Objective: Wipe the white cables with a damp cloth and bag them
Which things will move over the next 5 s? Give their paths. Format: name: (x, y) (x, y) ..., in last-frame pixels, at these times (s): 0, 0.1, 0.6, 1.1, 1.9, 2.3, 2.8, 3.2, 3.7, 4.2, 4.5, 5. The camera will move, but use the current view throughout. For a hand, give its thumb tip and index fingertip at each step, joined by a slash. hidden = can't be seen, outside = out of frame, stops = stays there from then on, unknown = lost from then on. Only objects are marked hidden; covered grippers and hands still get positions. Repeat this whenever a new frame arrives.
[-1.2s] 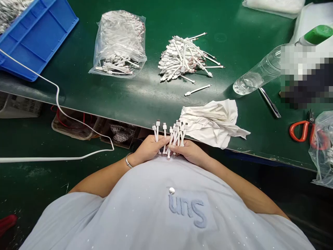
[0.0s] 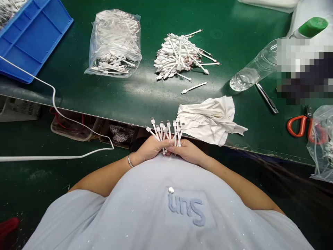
bunch of short white cables: (166, 134) (166, 134) (166, 136) (167, 136) (168, 136) (168, 136) (170, 138) (168, 139) (170, 138) (160, 135) (119, 98) (112, 46)
short white cable: hidden hidden hidden hidden hidden hidden hidden (177, 138) (193, 135) (205, 119) stops
left hand: (175, 140)/(172, 146) (176, 141)/(172, 146) (168, 128)/(177, 142) (156, 119)/(174, 142) (163, 124)/(179, 142) (166, 130)/(178, 141) (157, 124)/(183, 139) (157, 124)/(182, 137) (157, 124)/(184, 139) (171, 137)/(171, 142) (130, 96)/(131, 100) (116, 41)/(121, 34)
right hand: (166, 148)/(167, 154) (166, 148)/(167, 154) (171, 145)/(164, 151) (176, 134)/(163, 150) (166, 151)/(163, 152) (167, 150)/(169, 156) (181, 151)/(187, 156) (175, 137)/(176, 126) (201, 120)/(204, 120) (215, 109)/(216, 105) (214, 113)/(214, 108) (217, 119)/(214, 117)

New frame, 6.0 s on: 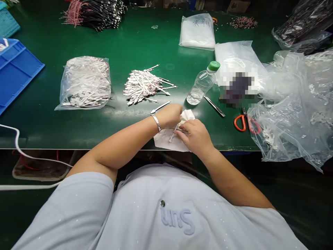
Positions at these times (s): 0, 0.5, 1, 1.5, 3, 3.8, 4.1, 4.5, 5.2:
short white cable: (173, 134) (171, 129) (168, 123) (174, 125) (172, 129) stops
white wiping cloth: (187, 117) (189, 118) (192, 121) (228, 130) (198, 101) (205, 102) (173, 130) (187, 135) (173, 133)
clear bottle with green cap: (202, 84) (202, 84) (202, 84) (202, 84) (194, 82) stops
left hand: (179, 118)/(181, 118) (178, 125)/(183, 116) (160, 114)/(154, 113) (166, 129)/(165, 131) (163, 133)/(164, 133) (164, 133)/(164, 134) stops
right hand: (175, 131)/(179, 133) (177, 134)/(178, 128) (171, 127)/(171, 127) (258, 108)/(235, 111) (217, 67)/(209, 76) (202, 85)/(196, 86) (174, 134)/(167, 134) (189, 136)/(181, 138) (175, 134)/(171, 136)

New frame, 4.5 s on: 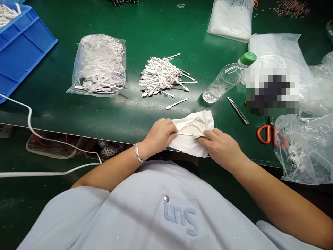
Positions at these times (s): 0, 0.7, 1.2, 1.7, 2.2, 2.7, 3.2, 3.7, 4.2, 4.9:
short white cable: (186, 132) (185, 130) (185, 131) (188, 134) (185, 135) (185, 136) (190, 133) (147, 122) hidden hidden
white wiping cloth: (201, 137) (186, 132) (192, 135) (216, 136) (202, 138) (204, 138) (216, 131) (212, 132) (212, 131) (215, 132)
left hand: (177, 133)/(176, 135) (177, 133)/(177, 135) (176, 133)/(177, 135) (177, 135)/(177, 138) (176, 137)/(176, 137) (176, 138)/(175, 139) (177, 138)/(176, 142) (129, 120)/(133, 122) (125, 89)/(126, 91) (155, 73)/(159, 65)
right hand: (205, 140)/(195, 139) (191, 135)/(184, 136) (195, 137)/(188, 139) (218, 140)/(207, 138) (208, 141)/(197, 142) (208, 138)/(199, 141) (208, 136)/(209, 130) (205, 137)/(207, 130) (206, 137)/(212, 128) (208, 136)/(217, 124)

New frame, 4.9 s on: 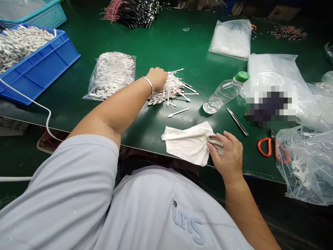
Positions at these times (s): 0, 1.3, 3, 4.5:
white wiping cloth: (215, 142) hidden (222, 147) (222, 147)
bunch of short white cables: (164, 82) (142, 95) (184, 132) (159, 166)
left hand: (161, 85)/(165, 79) (149, 100)/(140, 105) (206, 132)/(208, 134) (163, 162)/(162, 170)
right hand: (208, 145)/(216, 135) (171, 103)/(172, 105) (191, 146)/(186, 125) (155, 180)/(149, 177)

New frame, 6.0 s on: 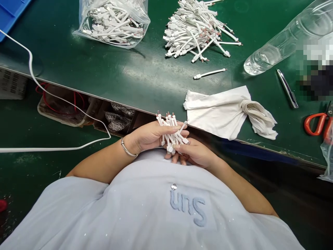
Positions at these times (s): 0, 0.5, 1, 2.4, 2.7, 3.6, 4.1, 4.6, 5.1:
bunch of short white cables: (172, 133) (169, 130) (172, 122) (178, 99) (178, 99) (178, 101) (173, 96) (163, 83) (175, 91)
short white cable: hidden hidden hidden hidden hidden hidden (181, 106) (204, 103) (201, 89)
left hand: (181, 130)/(185, 128) (177, 124)/(182, 119) (175, 109)/(185, 108) (175, 88)/(186, 84) (173, 88)/(184, 85) (173, 88)/(184, 84) (169, 81)/(177, 75) (159, 65)/(163, 59) (172, 75)/(178, 71)
right hand: (172, 146)/(169, 151) (185, 141)/(178, 149) (196, 123)/(191, 137) (193, 110)/(187, 115) (190, 117)/(182, 113) (193, 108)/(191, 120) (187, 118)/(190, 132) (210, 114)/(212, 129) (195, 104)/(196, 118)

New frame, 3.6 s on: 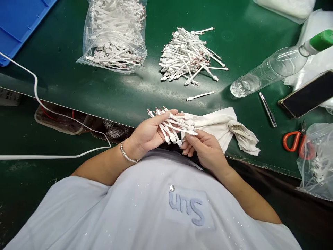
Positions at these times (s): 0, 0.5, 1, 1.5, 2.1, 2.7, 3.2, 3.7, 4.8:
bunch of short white cables: (173, 126) (168, 121) (159, 106) (170, 118) (164, 116) (173, 123) stops
short white cable: hidden (176, 131) (196, 126) (192, 115) stops
left hand: (169, 113)/(177, 112) (165, 106)/(172, 102) (156, 92)/(160, 86) (167, 102)/(173, 101) (164, 104)/(169, 101) (176, 115)/(182, 111) (174, 110)/(179, 108) stops
right hand: (186, 134)/(184, 141) (181, 144)/(184, 153) (200, 138)/(203, 149) (187, 133)/(189, 142) (204, 137)/(203, 145) (190, 123)/(193, 132) (191, 126)/(197, 132) (192, 123)/(196, 130) (182, 137)/(186, 148)

